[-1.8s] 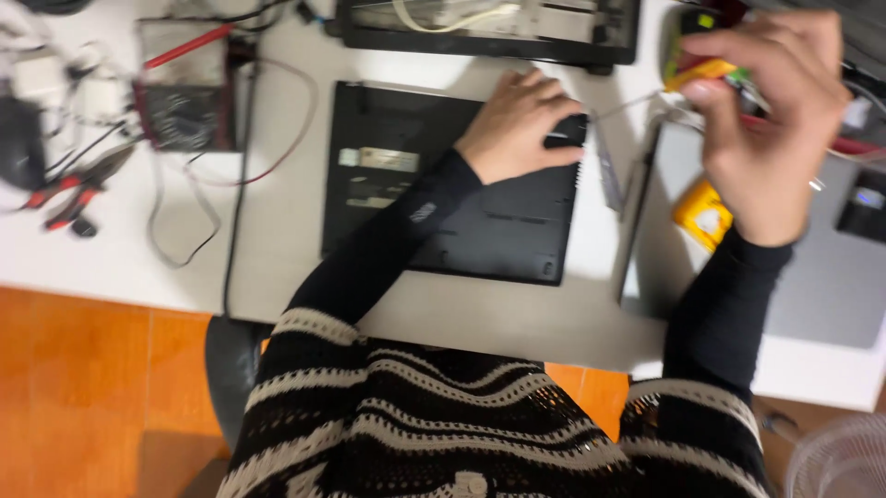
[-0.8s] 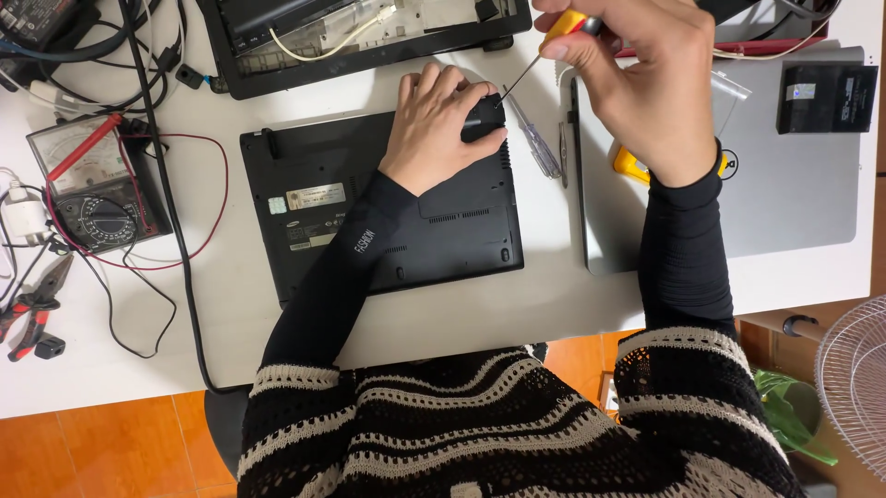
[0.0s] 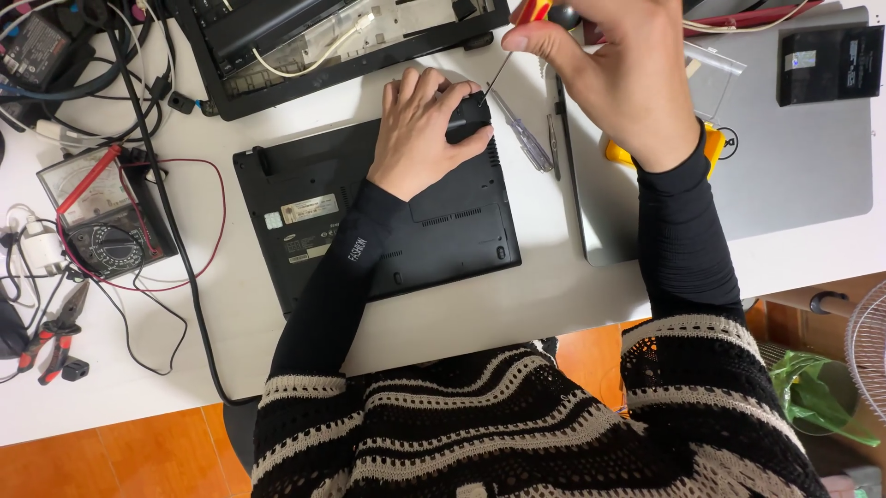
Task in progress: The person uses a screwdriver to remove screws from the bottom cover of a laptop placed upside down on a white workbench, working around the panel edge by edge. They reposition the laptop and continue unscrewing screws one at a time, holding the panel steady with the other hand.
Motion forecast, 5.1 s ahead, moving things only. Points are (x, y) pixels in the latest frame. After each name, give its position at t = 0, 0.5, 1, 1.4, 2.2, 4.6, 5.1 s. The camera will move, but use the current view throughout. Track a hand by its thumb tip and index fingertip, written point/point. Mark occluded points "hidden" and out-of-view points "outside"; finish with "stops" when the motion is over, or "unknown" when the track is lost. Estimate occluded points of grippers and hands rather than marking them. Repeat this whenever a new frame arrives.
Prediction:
yellow and red screwdriver: (527, 19) (529, 17) (532, 28) (525, 39) (519, 24) hidden hidden
left hand: (487, 133)/(471, 91) (487, 132)/(471, 90) (486, 133)/(470, 94) (480, 131)/(461, 93) (480, 132)/(460, 90) (501, 125)/(492, 76) (654, 120)/(649, 113)
right hand: (515, 44)/(535, 9) (511, 44)/(531, 17) (521, 42)/(531, 21) (525, 57)/(519, 17) (515, 42)/outside (765, 107)/(751, 118) unknown

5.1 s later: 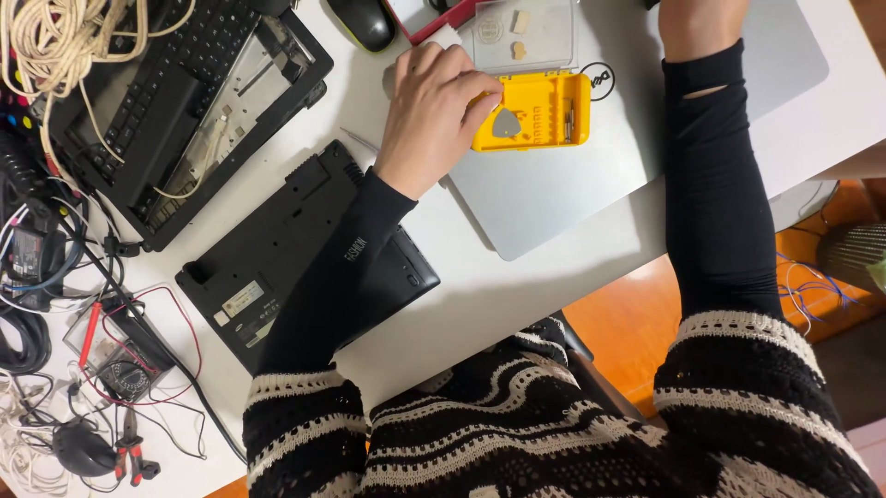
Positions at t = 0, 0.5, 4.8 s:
yellow plastic case with clear lid: (532, 111) (534, 119) (418, 159)
left hand: (497, 95)/(492, 89) (497, 108)/(491, 104) (121, 240)/(110, 224)

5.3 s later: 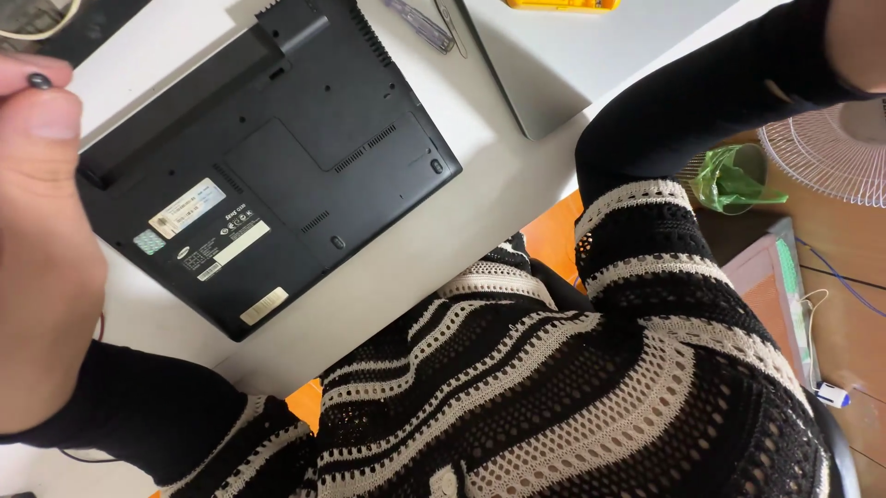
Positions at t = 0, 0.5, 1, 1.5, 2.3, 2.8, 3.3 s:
yellow and red screwdriver: hidden outside outside outside hidden hidden (229, 134)
small black screw: (39, 82) (142, 93) (147, 113) (156, 118) (178, 95) (162, 166) (151, 212)
left hand: (72, 103)/(86, 104) (141, 113)/(34, 81) (153, 118)/(6, 72) (166, 122)/(30, 79) (158, 122)/(122, 110) unknown

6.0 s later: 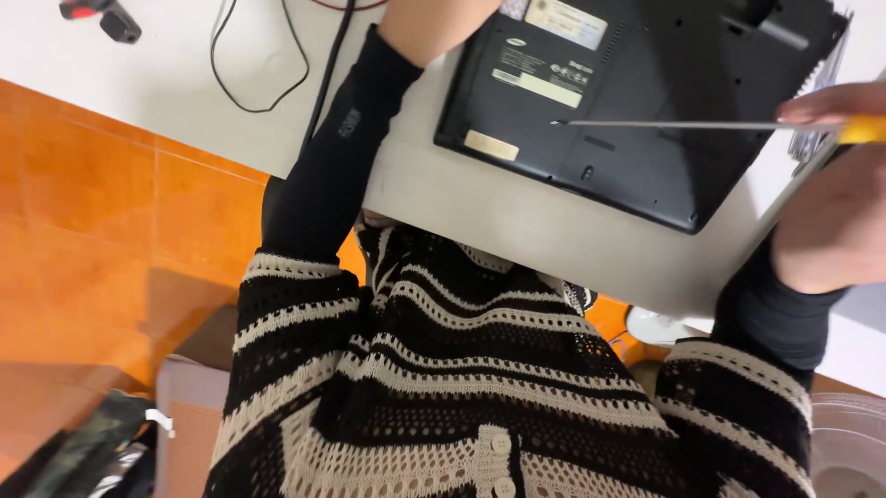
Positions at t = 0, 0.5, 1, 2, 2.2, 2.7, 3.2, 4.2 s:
yellow and red screwdriver: (824, 129) (577, 104) (542, 106) (459, 71) (433, 73) (408, 71) (425, 66) (457, 56)
small black screw: (556, 123) (439, 117) (432, 115) hidden hidden hidden hidden hidden
right hand: (855, 163)/(850, 117) (620, 121)/(673, 44) (579, 131)/(611, 69) (452, 81)/(449, 32) (442, 77)/(410, 38) (420, 88)/(372, 48) (436, 103)/(357, 85) (455, 72)/(435, 29)

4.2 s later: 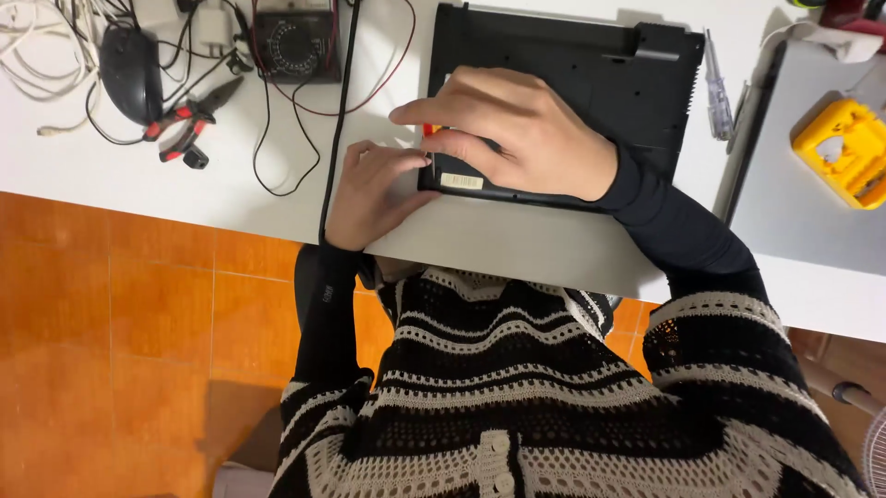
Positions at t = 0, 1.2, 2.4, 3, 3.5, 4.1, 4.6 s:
left hand: (434, 195)/(424, 157) (440, 178)/(437, 152) (443, 175)/(426, 133) (445, 172)/(436, 134) stops
right hand: (431, 143)/(410, 115) (444, 184)/(413, 154) (446, 182)/(418, 154) (452, 184)/(423, 161) (459, 176)/(426, 156) (455, 176)/(422, 146) (455, 183)/(426, 160)

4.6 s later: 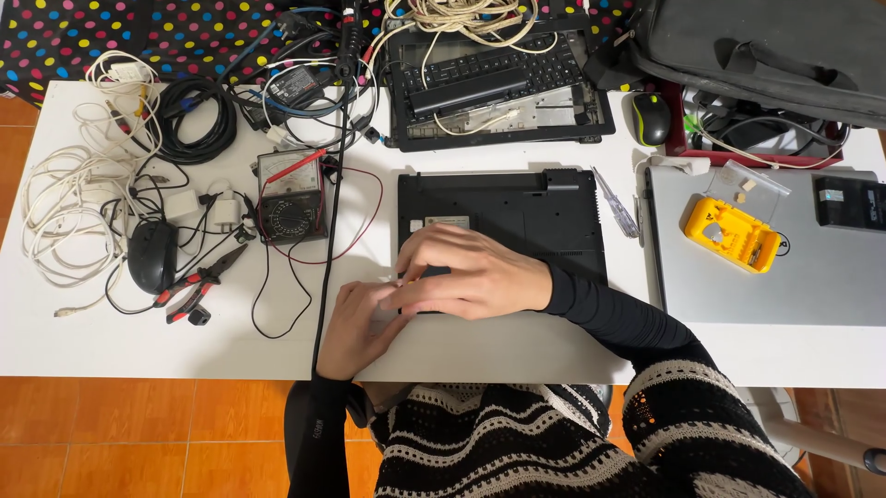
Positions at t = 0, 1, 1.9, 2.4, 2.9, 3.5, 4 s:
yellow and red screwdriver: hidden hidden (406, 291) (413, 271) (420, 250) (417, 263) (411, 277)
black Samsung laptop: (501, 239) (501, 239) (501, 239) (496, 227) (510, 223) (489, 227) (475, 239)
left hand: (412, 315)/(399, 290) (410, 316)/(395, 291) (427, 328)/(396, 286) (440, 299)/(399, 255) (459, 299)/(403, 255) (383, 267)/(378, 214) (415, 269)/(402, 204)
right hand: (413, 314)/(389, 299) (415, 308)/(390, 295) (413, 293)/(388, 284) (414, 276)/(382, 266) (420, 257)/(395, 235) (416, 272)/(396, 250) (413, 290)/(397, 269)

